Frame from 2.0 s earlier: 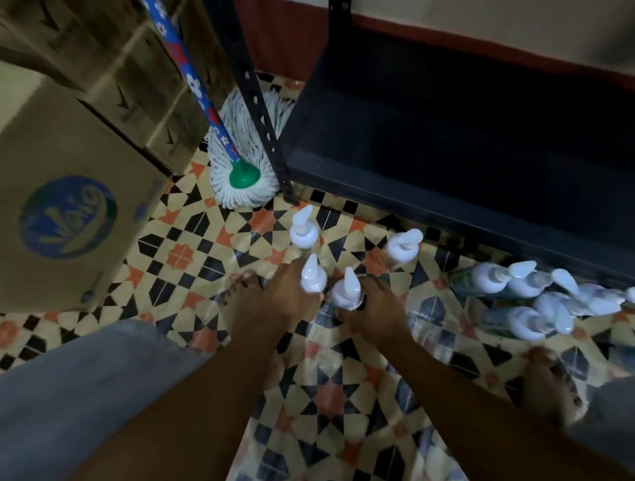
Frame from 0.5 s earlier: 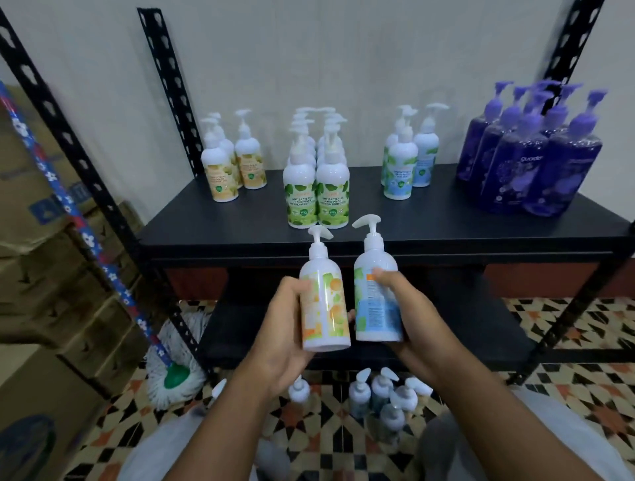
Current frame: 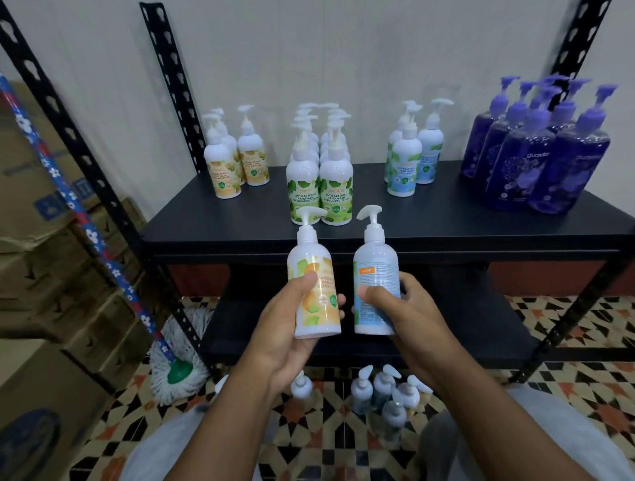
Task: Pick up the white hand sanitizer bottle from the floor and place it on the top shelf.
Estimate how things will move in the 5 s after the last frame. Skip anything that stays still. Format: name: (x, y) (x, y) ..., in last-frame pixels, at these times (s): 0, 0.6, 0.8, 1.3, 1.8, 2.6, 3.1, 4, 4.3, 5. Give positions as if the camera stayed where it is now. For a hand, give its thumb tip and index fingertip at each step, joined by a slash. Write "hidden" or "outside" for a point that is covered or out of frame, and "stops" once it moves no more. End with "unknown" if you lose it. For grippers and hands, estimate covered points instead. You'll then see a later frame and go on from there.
white pump bottle with orange label: (314, 286) (314, 290) (317, 291) (321, 290) (335, 252) (409, 183) (396, 177) (395, 179) (395, 179) (326, 185)
white pump bottle with blue label: (376, 286) (376, 282) (377, 279) (379, 278) (403, 242) (456, 187) (445, 173) (436, 162) stops
left hand: (318, 277)/(331, 279) (323, 283)/(329, 276) (339, 289)/(332, 279) (325, 283)/(337, 286) (353, 253)/(352, 241) (424, 183)/(414, 180) (414, 173)/(401, 173) (408, 176)/(400, 173) (408, 177)/(400, 173) (342, 187)/(339, 178)
right hand: (360, 292)/(368, 276) (355, 295)/(366, 281) (358, 290)/(376, 271) (351, 301)/(385, 271) (379, 258)/(402, 234) (433, 203)/(457, 176) (425, 198)/(452, 178) (421, 184)/(444, 170) (421, 186)/(445, 171) (359, 232)/(360, 233)

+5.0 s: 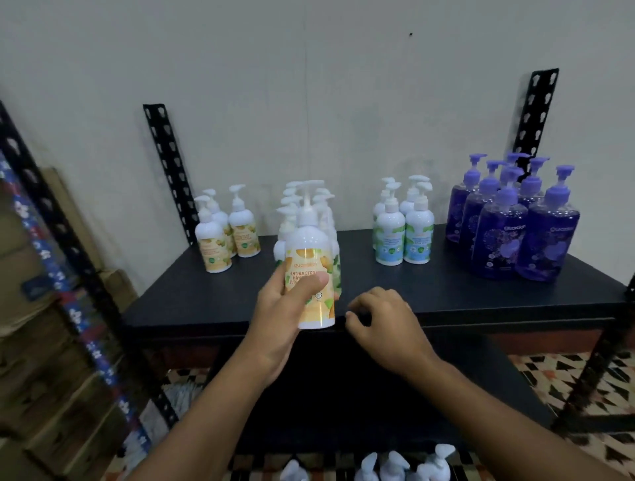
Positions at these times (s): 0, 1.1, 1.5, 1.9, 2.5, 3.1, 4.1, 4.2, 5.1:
white pump bottle with orange label: (310, 275) (226, 280) (237, 265) (248, 252) (251, 242) stops
left hand: (325, 277)/(324, 264) (212, 298)/(195, 278) (225, 284)/(212, 274) (237, 266)/(224, 265) (238, 254)/(230, 265) (235, 264)/(223, 272) outside outside outside
right hand: (348, 313)/(350, 311) (224, 310)/(248, 287) (209, 317)/(247, 286) (213, 313)/(247, 285) (213, 311)/(245, 285) (215, 315)/(242, 293) outside outside outside

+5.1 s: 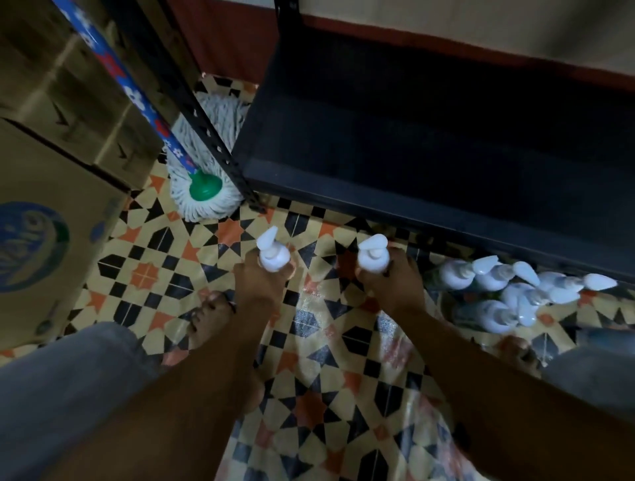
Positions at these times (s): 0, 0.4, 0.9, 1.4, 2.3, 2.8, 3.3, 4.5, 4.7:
white pump bottle with orange label: (274, 259) (303, 260) hidden hidden hidden hidden hidden hidden hidden
white pump bottle with orange label: (373, 261) (395, 293) hidden hidden hidden hidden hidden hidden hidden
left hand: (291, 266)/(265, 255) (318, 257)/(293, 246) unknown
right hand: (357, 272)/(381, 257) (383, 295)/(405, 268) unknown

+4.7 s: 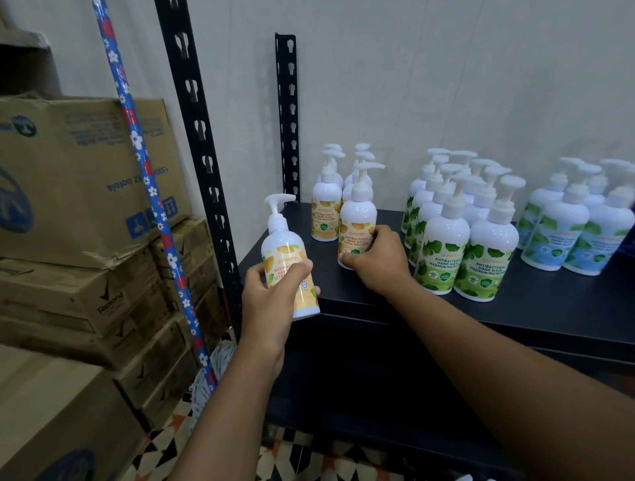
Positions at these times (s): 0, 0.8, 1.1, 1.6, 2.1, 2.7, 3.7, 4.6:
white pump bottle with orange label: (289, 273) (289, 276) (290, 275) (303, 249) (311, 247) (321, 224) stops
left hand: (310, 260)/(288, 254) (309, 263)/(287, 259) (311, 263)/(287, 258) (327, 247)/(307, 231) (335, 269)/(303, 234) (328, 251)/(312, 232) (385, 316)/(370, 305) outside
right hand: (337, 258)/(364, 237) (337, 248)/(364, 230) (334, 253)/(364, 235) (349, 273)/(368, 263) (349, 276)/(370, 260) (349, 276)/(371, 261) (430, 350)/(423, 354) outside

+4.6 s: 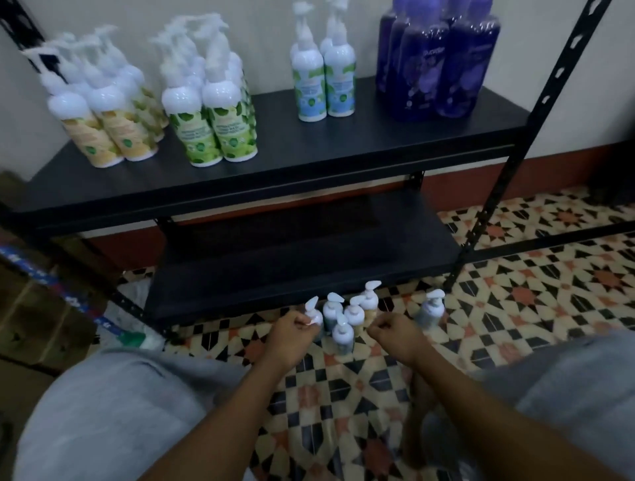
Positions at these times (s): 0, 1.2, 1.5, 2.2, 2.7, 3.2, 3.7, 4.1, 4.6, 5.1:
white pump bottle with blue label: (314, 319) (309, 331) (295, 305) (252, 233) (260, 231) (257, 217) (266, 195) (282, 104) (283, 107) (280, 115)
white pump bottle with blue label: (343, 338) (359, 339) (358, 304) (311, 221) (320, 215) (316, 215) (332, 184) (359, 98) (354, 103) (350, 94)
left hand: (318, 325)/(310, 327) (316, 334)/(298, 311) (301, 299)/(290, 283) (241, 194)/(265, 208) (269, 220)/(269, 218) (277, 211)/(271, 210) (283, 186)/(278, 184) (297, 94)/(297, 94) (292, 95)/(295, 96) (290, 102)/(294, 104)
right hand: (370, 327)/(380, 343) (351, 344)/(367, 340) (353, 301)/(368, 293) (297, 190)/(304, 208) (313, 193)/(310, 202) (292, 225)/(316, 201) (309, 195)/(344, 163) (336, 111)/(370, 79) (333, 123)/(368, 84) (338, 122)/(360, 95)

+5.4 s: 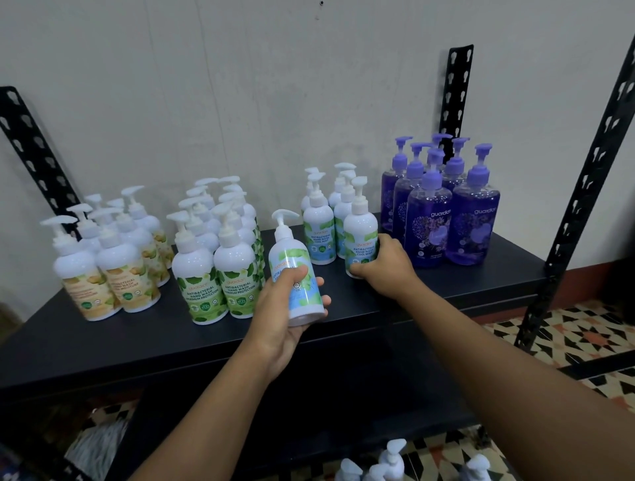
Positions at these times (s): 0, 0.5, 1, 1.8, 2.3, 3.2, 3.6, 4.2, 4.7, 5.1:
white pump bottle with blue label: (296, 280) (297, 280) (316, 252) (325, 256) (326, 248) (326, 248) (326, 248) hidden hidden hidden
white pump bottle with blue label: (348, 472) (348, 472) (348, 472) (348, 472) (348, 472) (348, 472) (348, 472) outside outside outside
left hand: (306, 269)/(309, 265) (308, 270)/(310, 266) (341, 252)/(322, 240) (338, 280)/(312, 258) (338, 269)/(312, 252) (353, 405)/(347, 398) outside outside/(345, 466) outside outside
right hand: (348, 270)/(367, 245) (347, 269)/(365, 246) (364, 280)/(381, 262) (367, 285)/(379, 263) (367, 284)/(380, 264) (398, 421)/(397, 418) outside outside/(382, 477) outside outside

